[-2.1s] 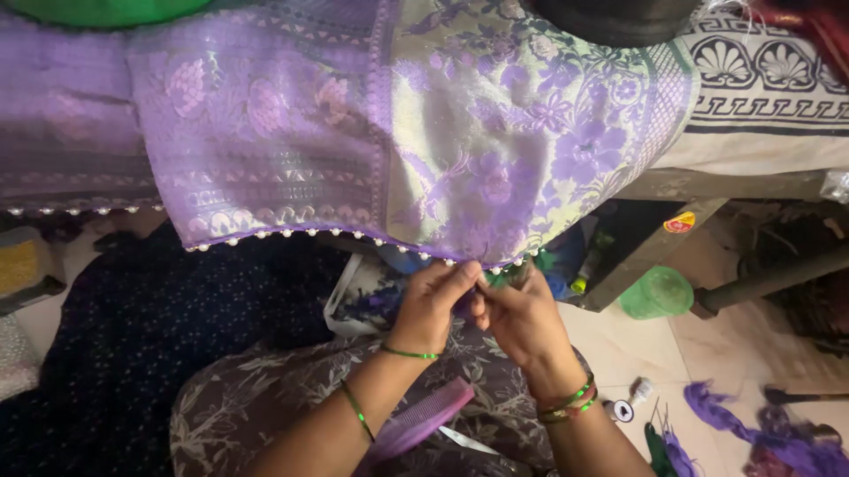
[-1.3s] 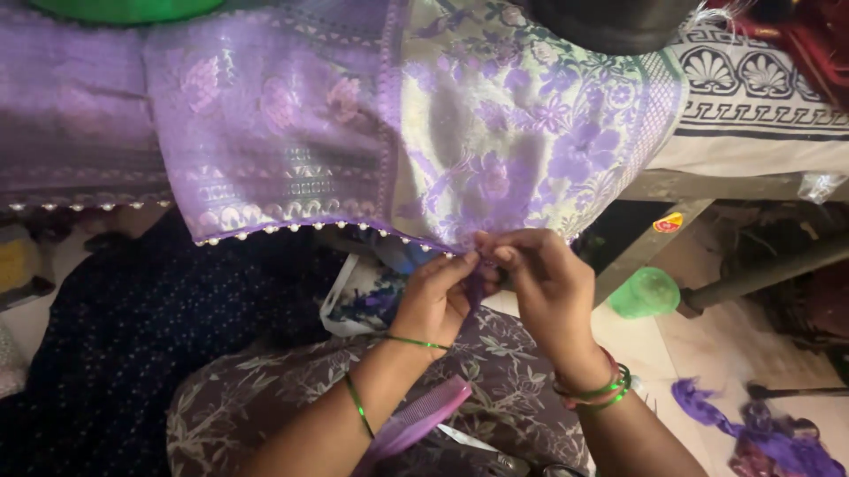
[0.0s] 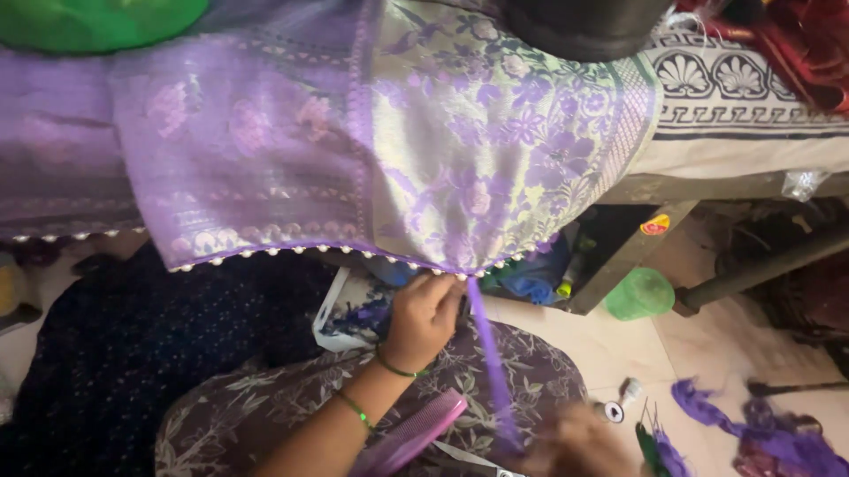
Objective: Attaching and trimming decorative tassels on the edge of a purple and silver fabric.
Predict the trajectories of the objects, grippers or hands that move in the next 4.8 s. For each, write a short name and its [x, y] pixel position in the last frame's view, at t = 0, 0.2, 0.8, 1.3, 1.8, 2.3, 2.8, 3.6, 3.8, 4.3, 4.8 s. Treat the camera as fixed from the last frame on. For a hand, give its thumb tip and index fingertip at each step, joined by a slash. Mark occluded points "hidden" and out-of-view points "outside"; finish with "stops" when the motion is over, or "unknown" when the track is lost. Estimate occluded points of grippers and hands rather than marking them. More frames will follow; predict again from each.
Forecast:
purple thread bundle: [491, 360] [447, 327] [439, 272] [459, 274] [431, 286] [427, 322] [432, 290] [437, 306] [441, 295] [459, 301] [428, 279]
pink comb: [414, 435] [414, 435] [414, 435] [414, 435] [380, 424] [519, 267] [480, 370] [441, 426] stops
purple and silver fabric: [371, 146] [352, 138] [356, 129] [352, 158] [346, 147] [343, 111] [343, 123] [347, 136] [332, 127] [342, 132] [320, 125]
left hand: [459, 283]/[463, 278] [453, 280]/[468, 280] [427, 273]/[423, 260] [453, 248]/[441, 269] [444, 249]/[455, 258] [443, 254]/[452, 268] [446, 263]/[455, 277] [443, 276]/[426, 279] [439, 257]/[437, 286] [439, 285]/[440, 271] [424, 273]/[439, 278]
right hand: [579, 419]/[556, 413] [477, 393]/[455, 394] [454, 253]/[447, 274] [454, 295]/[463, 289] [405, 435]/[386, 423] [500, 295]/[488, 285] [495, 393]/[466, 371] [456, 283]/[444, 294] [459, 293]/[429, 300] [471, 319]/[462, 343] [437, 283]/[430, 270]

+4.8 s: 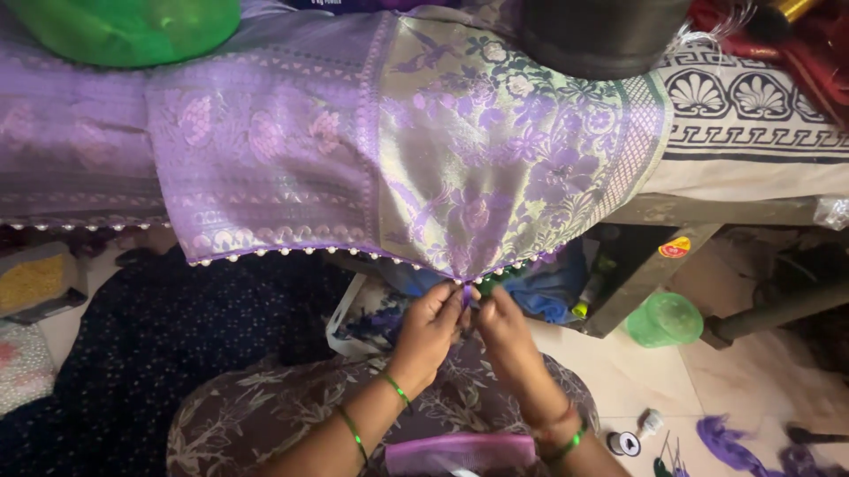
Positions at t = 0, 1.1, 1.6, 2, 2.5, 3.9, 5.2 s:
purple thread bundle: [467, 302] [474, 322] [485, 318] [477, 321] [484, 317] [482, 325] hidden
purple and silver fabric: [382, 148] [393, 162] [395, 151] [405, 156] [404, 149] [419, 158] [415, 153]
left hand: [463, 296]/[477, 302] [473, 305]/[472, 302] [481, 293]/[485, 293] [486, 293]/[486, 294] [476, 284]/[485, 288] [485, 286]/[495, 291] [459, 285]/[461, 270]
right hand: [475, 307]/[469, 294] [481, 311]/[467, 321] [690, 222]/[685, 231] [760, 140]/[758, 153] [526, 347]/[519, 339] [498, 369]/[499, 318] [464, 254]/[465, 252]

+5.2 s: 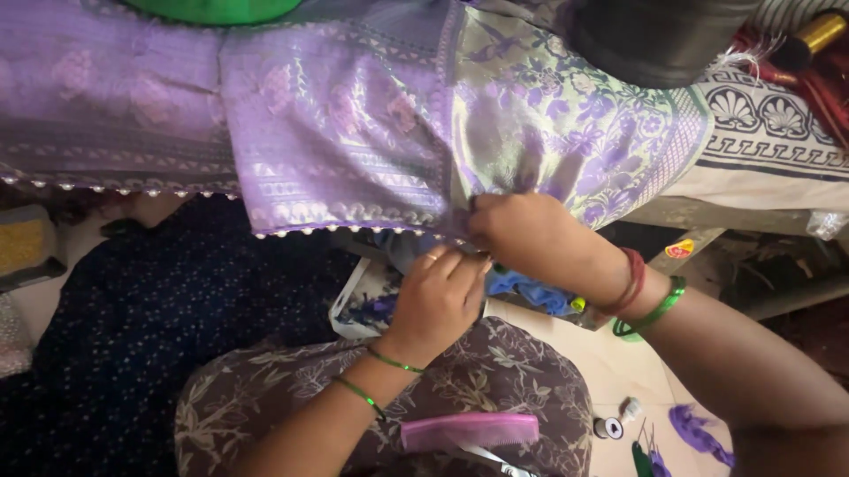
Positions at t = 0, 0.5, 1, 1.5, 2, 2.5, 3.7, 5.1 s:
purple thread bundle: hidden [484, 310] [495, 314] [505, 318] [505, 315] [505, 312] [512, 301] [538, 307]
purple and silver fabric: [448, 133] [445, 135] [451, 133] [456, 139] [473, 139] [430, 130] [448, 134] [455, 137]
left hand: [483, 270]/[487, 255] [487, 286]/[490, 280] [483, 276]/[478, 270] [494, 293]/[499, 289] [497, 286]/[493, 279] [494, 282]/[494, 277] [495, 271]/[486, 277] [487, 281]/[479, 275]
right hand: [486, 239]/[488, 237] [521, 285]/[519, 275] [478, 251]/[467, 240] [518, 297]/[520, 280] [499, 263]/[489, 257] [508, 276]/[508, 276] [501, 277]/[505, 285] [501, 280]/[504, 275]

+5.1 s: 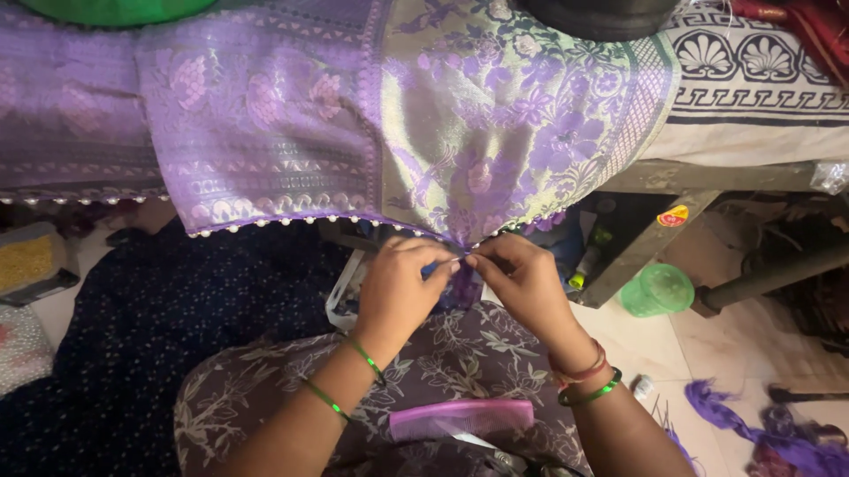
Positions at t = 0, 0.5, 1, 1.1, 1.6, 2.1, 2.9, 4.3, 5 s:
left hand: [455, 267]/[447, 260] [467, 269]/[460, 267] [455, 280]/[452, 279] [458, 288]/[453, 283] [468, 296]/[465, 291] [475, 288]/[473, 280] [468, 278]/[462, 274] [489, 291]/[483, 275] [455, 265]/[456, 255]
right hand: [472, 264]/[478, 258] [478, 260]/[481, 254] [515, 272]/[509, 259] [509, 266]/[506, 251] [515, 281]/[506, 269] [519, 299]/[506, 281] [485, 281]/[466, 262] [498, 275]/[500, 271] [500, 272]/[492, 260]

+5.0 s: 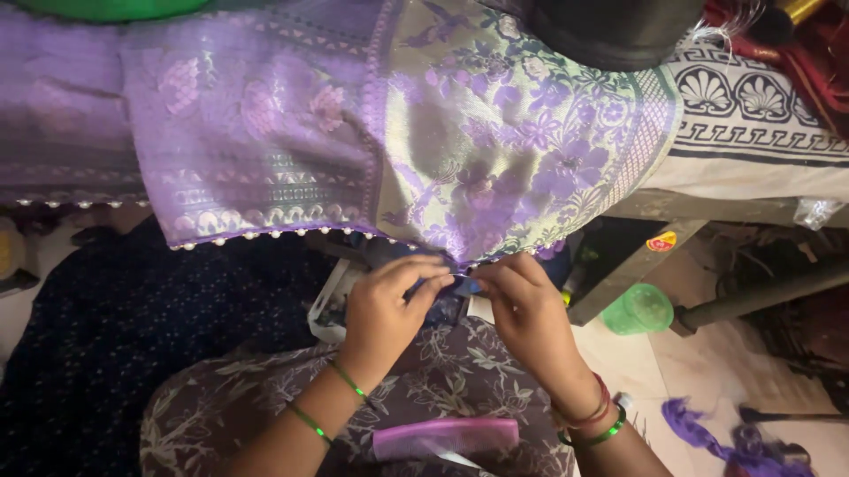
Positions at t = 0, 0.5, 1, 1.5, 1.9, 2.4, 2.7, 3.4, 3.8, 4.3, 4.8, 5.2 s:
black-handled scissors: [472, 466] [472, 466] [472, 466] [472, 466] [472, 466] [472, 466] [472, 466] [472, 466] [472, 466] [472, 466] [472, 466] outside
left hand: [442, 276]/[443, 266] [450, 273]/[443, 278] [465, 303]/[466, 290] [446, 290]/[447, 290] [454, 297]/[449, 292] [451, 294]/[449, 293] [458, 305]/[452, 297] [464, 312]/[459, 303] [456, 295]/[443, 291] [443, 285]/[446, 284] [458, 310]/[457, 306] [445, 295]/[443, 291]
right hand: [487, 284]/[479, 272] [497, 294]/[475, 280] [490, 300]/[478, 288] [466, 295]/[458, 279] [476, 295]/[466, 272] [483, 311]/[484, 294] [479, 313]/[473, 294] [466, 333]/[475, 299] [499, 303]/[504, 301] [485, 295]/[494, 298] [472, 341]/[467, 333] outside

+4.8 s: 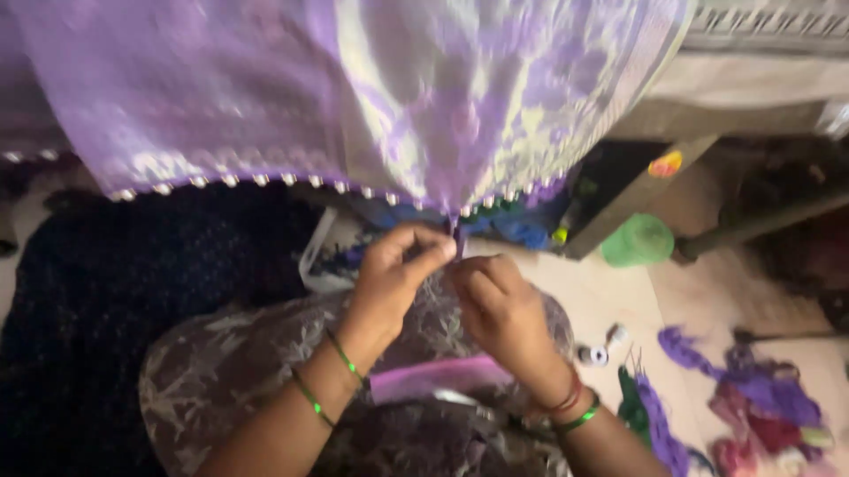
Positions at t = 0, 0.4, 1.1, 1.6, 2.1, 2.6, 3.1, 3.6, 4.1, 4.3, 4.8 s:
purple thread bundle: [456, 244] [456, 244] [415, 263] [435, 255] [429, 244] [436, 228] [436, 231] [407, 247] [399, 228] [402, 225] [387, 297]
black-handled scissors: [494, 413] [496, 415] [511, 351] [524, 295] [548, 307] [560, 299] [574, 273] [510, 240] [489, 238] [489, 236] [499, 369]
purple and silver fabric: [340, 80] [340, 80] [327, 58] [343, 41] [344, 36] [338, 33] [343, 40] stops
left hand: [450, 252]/[448, 248] [435, 236]/[433, 232] [433, 219]/[426, 224] [430, 227]/[425, 228] [440, 199]/[434, 190] [437, 188]/[429, 200] [448, 200]/[458, 202] [431, 214]/[441, 212] [433, 218]/[441, 218] [429, 218]/[438, 218] [395, 311]/[404, 317]
right hand: [465, 284]/[460, 276] [540, 446]/[519, 419] unknown

